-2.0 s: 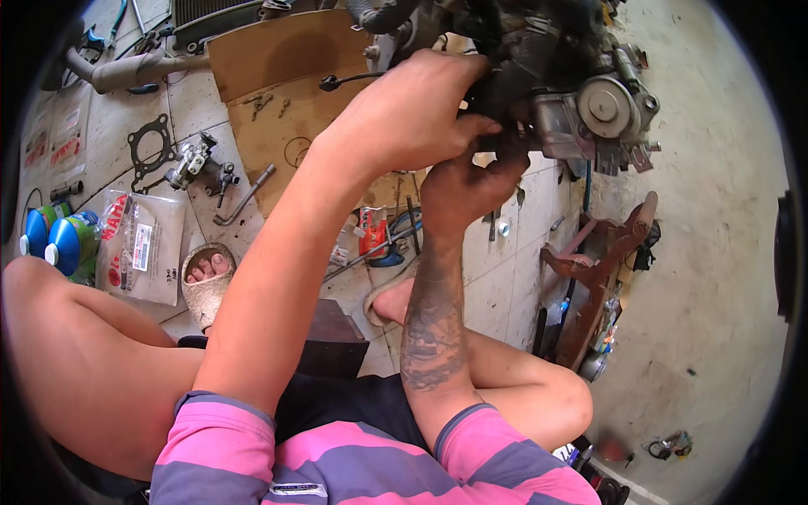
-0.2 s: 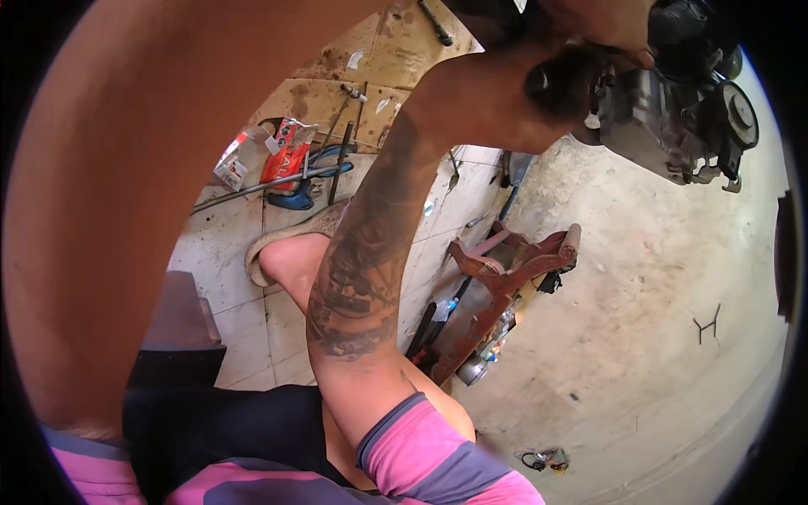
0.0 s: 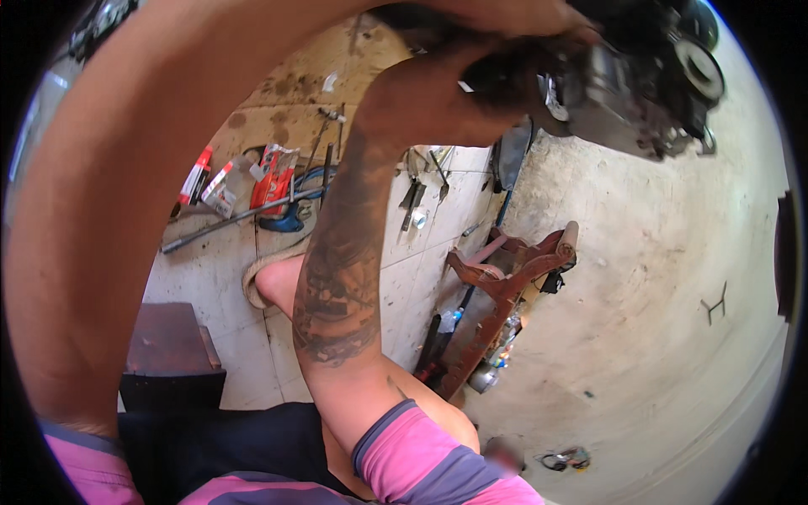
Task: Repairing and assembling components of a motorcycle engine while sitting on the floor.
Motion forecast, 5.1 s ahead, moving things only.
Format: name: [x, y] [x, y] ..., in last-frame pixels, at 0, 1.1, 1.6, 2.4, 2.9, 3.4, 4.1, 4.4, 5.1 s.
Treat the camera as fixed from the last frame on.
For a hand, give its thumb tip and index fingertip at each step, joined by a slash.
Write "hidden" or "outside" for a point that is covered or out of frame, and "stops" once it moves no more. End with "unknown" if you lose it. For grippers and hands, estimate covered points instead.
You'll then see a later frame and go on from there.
long metal T-handle socket wrench: [252, 212] [252, 212] [254, 252] [570, 282] [572, 291] [533, 255] [553, 295] [573, 298] [567, 295]
left hand: [585, 34]/[559, 4] [565, 22]/outside [545, 26]/outside [527, 25]/outside [544, 38]/[510, 1] [541, 41]/[515, 9] [533, 38]/[501, 8] [544, 39]/[509, 10] [538, 39]/[508, 12]
right hand: [504, 30]/[539, 42] [319, 182]/[321, 179] [304, 248]/[292, 226] [499, 322]/[508, 282] [487, 325]/[458, 323] [464, 286]/[445, 290] [474, 289]/[456, 290] [501, 277]/[472, 264] [495, 268]/[467, 253]

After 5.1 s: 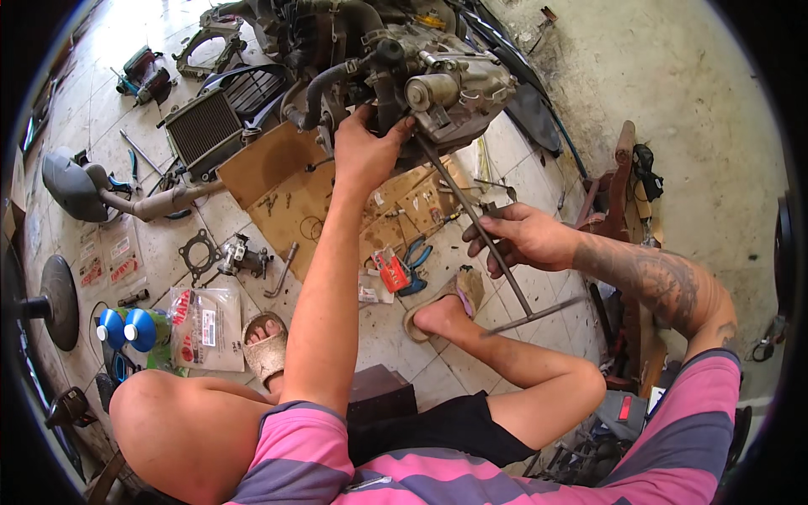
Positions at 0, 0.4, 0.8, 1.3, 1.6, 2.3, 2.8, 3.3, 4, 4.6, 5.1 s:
left hand: [408, 124]/[392, 118] [410, 128]/[391, 122] [410, 127]/[391, 121] [412, 122]/[396, 114] [411, 122]/[396, 115] [488, 238]/[471, 217] [506, 269]/[508, 282] [504, 257]/[516, 281] [500, 250]/[503, 274] [492, 245]/[496, 269] [491, 241]/[494, 268]
right hand: [475, 236]/[473, 237] [474, 221]/[468, 238] [471, 219]/[472, 236] [475, 218]/[477, 230] [466, 227]/[475, 230] [475, 212]/[472, 228] [471, 218]/[474, 231] [527, 330]/[518, 301] [511, 340]/[505, 318] [496, 347]/[502, 312] [512, 333]/[523, 309]

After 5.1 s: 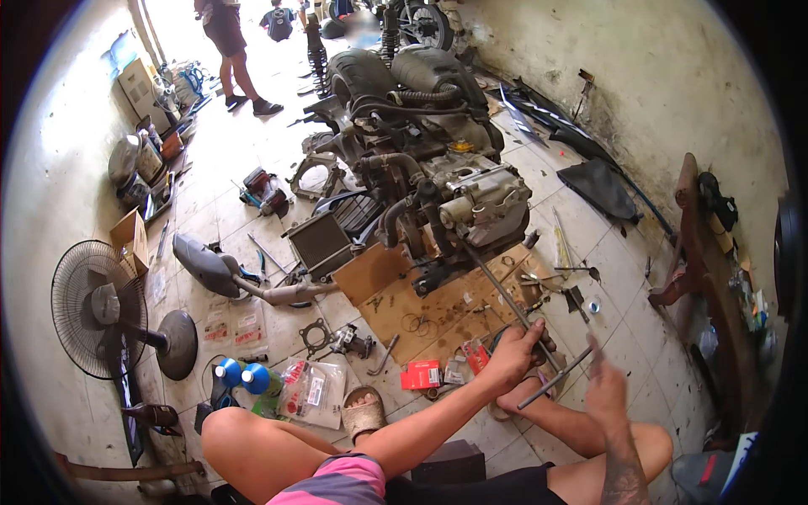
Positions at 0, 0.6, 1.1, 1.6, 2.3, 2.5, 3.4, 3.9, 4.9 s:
left hand: [538, 317]/[545, 340] [533, 311]/[539, 331] [538, 308]/[543, 323] [531, 310]/[538, 319] [531, 311]/[538, 330] [530, 310]/[538, 326] [448, 256]/[441, 222] [450, 259]/[448, 220] [451, 258]/[447, 236]
right hand: [564, 398]/[577, 375] [537, 414]/[532, 406] [555, 385]/[563, 363] [563, 364]/[557, 365] [575, 353]/[549, 362] [559, 374]/[571, 355] [542, 351]/[546, 330] [539, 360]/[539, 326] [545, 348]/[549, 329]

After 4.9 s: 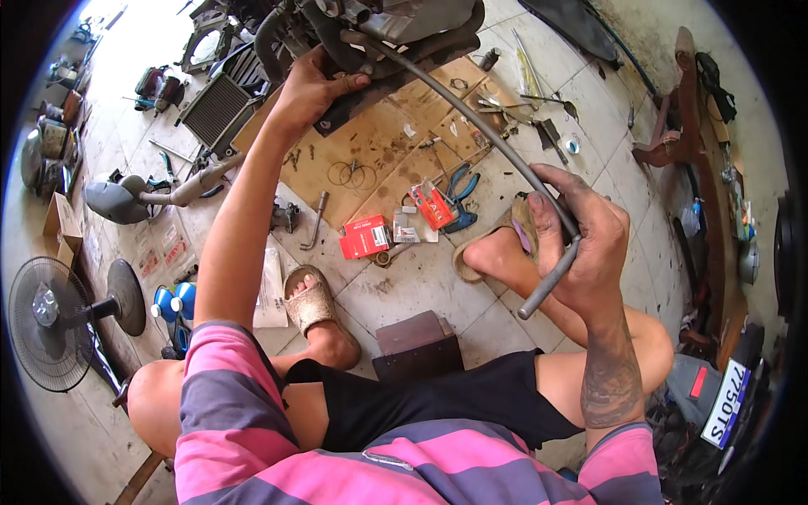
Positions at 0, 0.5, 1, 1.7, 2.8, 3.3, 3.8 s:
long metal T-handle socket wrench: [492, 134] [483, 124] [489, 118] [483, 111] [483, 93] [488, 94] [484, 104]
left hand: [368, 77]/[360, 50] [366, 56]/[353, 22] [376, 25]/[373, 23] [317, 69]/[325, 54] [341, 74]/[348, 70] [342, 72]/[356, 64] [317, 45]/[326, 34]
right hand: [533, 206]/[538, 174] [540, 206]/[540, 172] [546, 198]/[548, 166] [548, 201]/[547, 165] [552, 197]/[559, 160] [553, 200]/[561, 161] [545, 198]/[554, 166]

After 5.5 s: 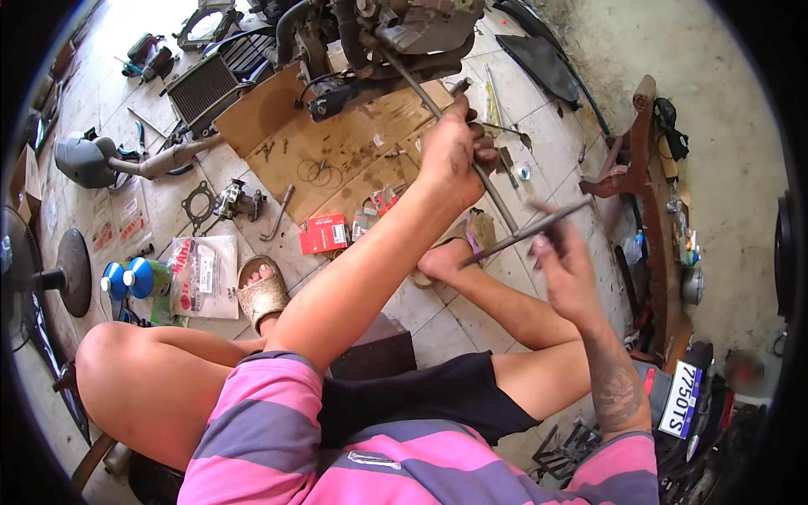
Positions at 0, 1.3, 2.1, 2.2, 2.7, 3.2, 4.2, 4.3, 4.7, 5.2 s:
long metal T-handle socket wrench: [457, 139] [458, 136] [460, 132] [467, 134] [456, 137] [458, 121] [463, 139] [468, 143] [503, 202] [461, 200]
left hand: [463, 98]/[468, 121] [472, 108]/[484, 134] [465, 102]/[473, 127] [467, 96]/[474, 120] [437, 79]/[438, 91] [398, 64]/[399, 61] [400, 59]/[407, 60] [404, 63]/[414, 67] [455, 109]/[461, 126] [368, 67]/[335, 46]
right hand: [535, 250]/[534, 229] [527, 273]/[516, 278] [480, 351]/[475, 339] [461, 373]/[457, 372] [487, 177]/[480, 198] [492, 194]/[503, 197] [478, 176]/[463, 188] [488, 184]/[471, 191] [466, 138]/[458, 106] [418, 105]/[417, 99]

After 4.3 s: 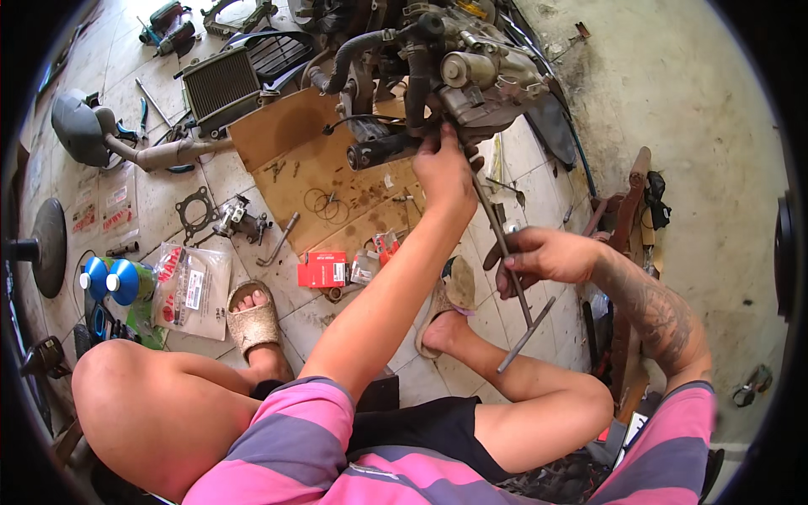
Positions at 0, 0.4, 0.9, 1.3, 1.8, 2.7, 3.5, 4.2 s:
long metal T-handle socket wrench: [495, 222] [514, 281] [477, 272] [475, 267] [469, 227] [482, 251] [487, 260] [491, 269]
left hand: [450, 126]/[459, 132] [490, 187]/[489, 202] [420, 124]/[392, 92] [423, 137]/[406, 104] [397, 119]/[370, 121] outside [108, 308]/[103, 275] [462, 172]/[464, 183]
right hand: [506, 265]/[487, 265] [497, 220]/[492, 183] [459, 177]/[455, 167] [453, 175]/[455, 160] [452, 172]/[456, 154] [454, 224]/[445, 221] [469, 189]/[453, 175] [492, 304]/[483, 298]

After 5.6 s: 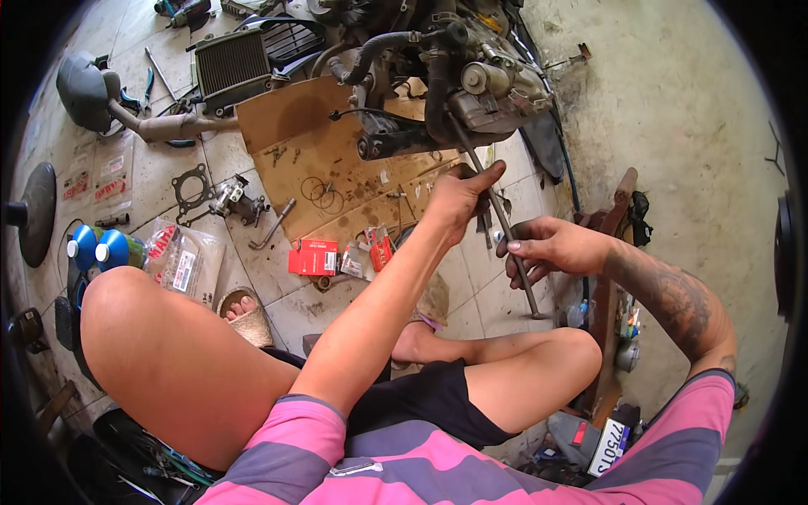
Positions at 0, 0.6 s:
left hand: [495, 165]/[496, 176] [504, 180]/[519, 184]

